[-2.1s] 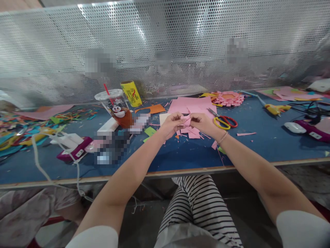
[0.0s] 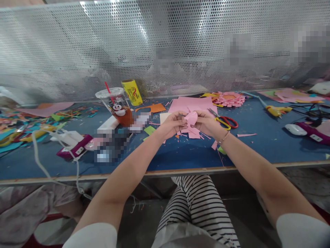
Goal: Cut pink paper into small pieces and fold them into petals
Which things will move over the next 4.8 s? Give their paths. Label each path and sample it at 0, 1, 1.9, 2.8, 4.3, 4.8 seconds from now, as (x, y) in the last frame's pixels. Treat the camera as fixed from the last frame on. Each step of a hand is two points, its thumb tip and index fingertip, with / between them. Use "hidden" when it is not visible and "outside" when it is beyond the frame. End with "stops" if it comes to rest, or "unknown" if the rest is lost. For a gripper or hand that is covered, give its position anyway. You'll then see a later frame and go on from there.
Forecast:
left hand: (186, 122)/(186, 115) (188, 123)/(187, 118) (186, 123)/(186, 114) (188, 123)/(182, 111) (182, 117)/(182, 114) (185, 115)/(178, 113)

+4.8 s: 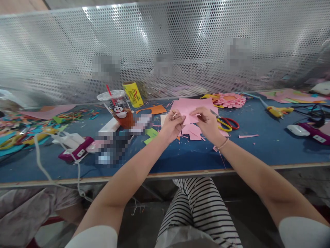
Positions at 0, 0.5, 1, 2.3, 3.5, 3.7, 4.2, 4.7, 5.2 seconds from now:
small folded pink paper piece: (190, 118) (190, 120) (191, 121) (191, 125) (191, 124) (191, 124) (192, 123) (192, 117) (191, 119)
left hand: (186, 117)/(179, 114) (186, 117)/(179, 114) (187, 119)/(181, 115) (187, 123)/(185, 115) (187, 123)/(184, 115) (188, 122)/(184, 115) (189, 123)/(185, 116) (188, 120)/(186, 113) (188, 121)/(187, 116)

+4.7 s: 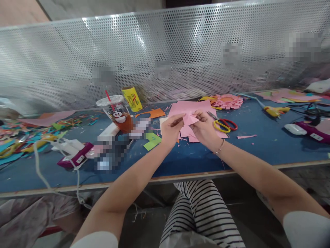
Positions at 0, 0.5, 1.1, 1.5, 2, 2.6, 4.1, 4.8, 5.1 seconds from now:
right hand: (191, 120)/(195, 116) (190, 123)/(195, 118) (190, 122)/(194, 118) (189, 122)/(193, 119) (192, 119)/(196, 117) (190, 122)/(191, 119) stops

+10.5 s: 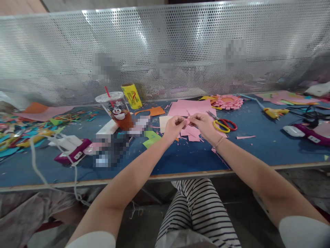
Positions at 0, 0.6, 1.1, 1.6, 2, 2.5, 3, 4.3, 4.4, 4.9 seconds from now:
right hand: (189, 118)/(190, 120) (188, 119)/(187, 119) (190, 120)/(186, 118) (191, 120)/(185, 119) (191, 122)/(185, 123) (192, 123)/(185, 126) (187, 120)/(189, 122) (189, 122)/(186, 120) (189, 122)/(187, 121) (190, 119)/(189, 120)

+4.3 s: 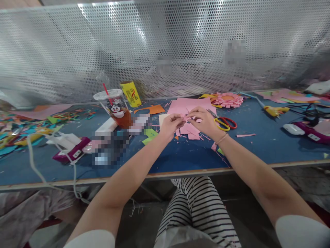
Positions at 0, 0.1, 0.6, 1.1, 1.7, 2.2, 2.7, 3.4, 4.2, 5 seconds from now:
left hand: (185, 118)/(182, 117) (185, 119)/(182, 118) (187, 120)/(183, 119) (188, 121)/(184, 118) (186, 122)/(184, 119) (184, 122)/(182, 119) (186, 120)/(184, 118) (186, 120)/(184, 118) (186, 118)/(185, 118) (188, 120)/(187, 121)

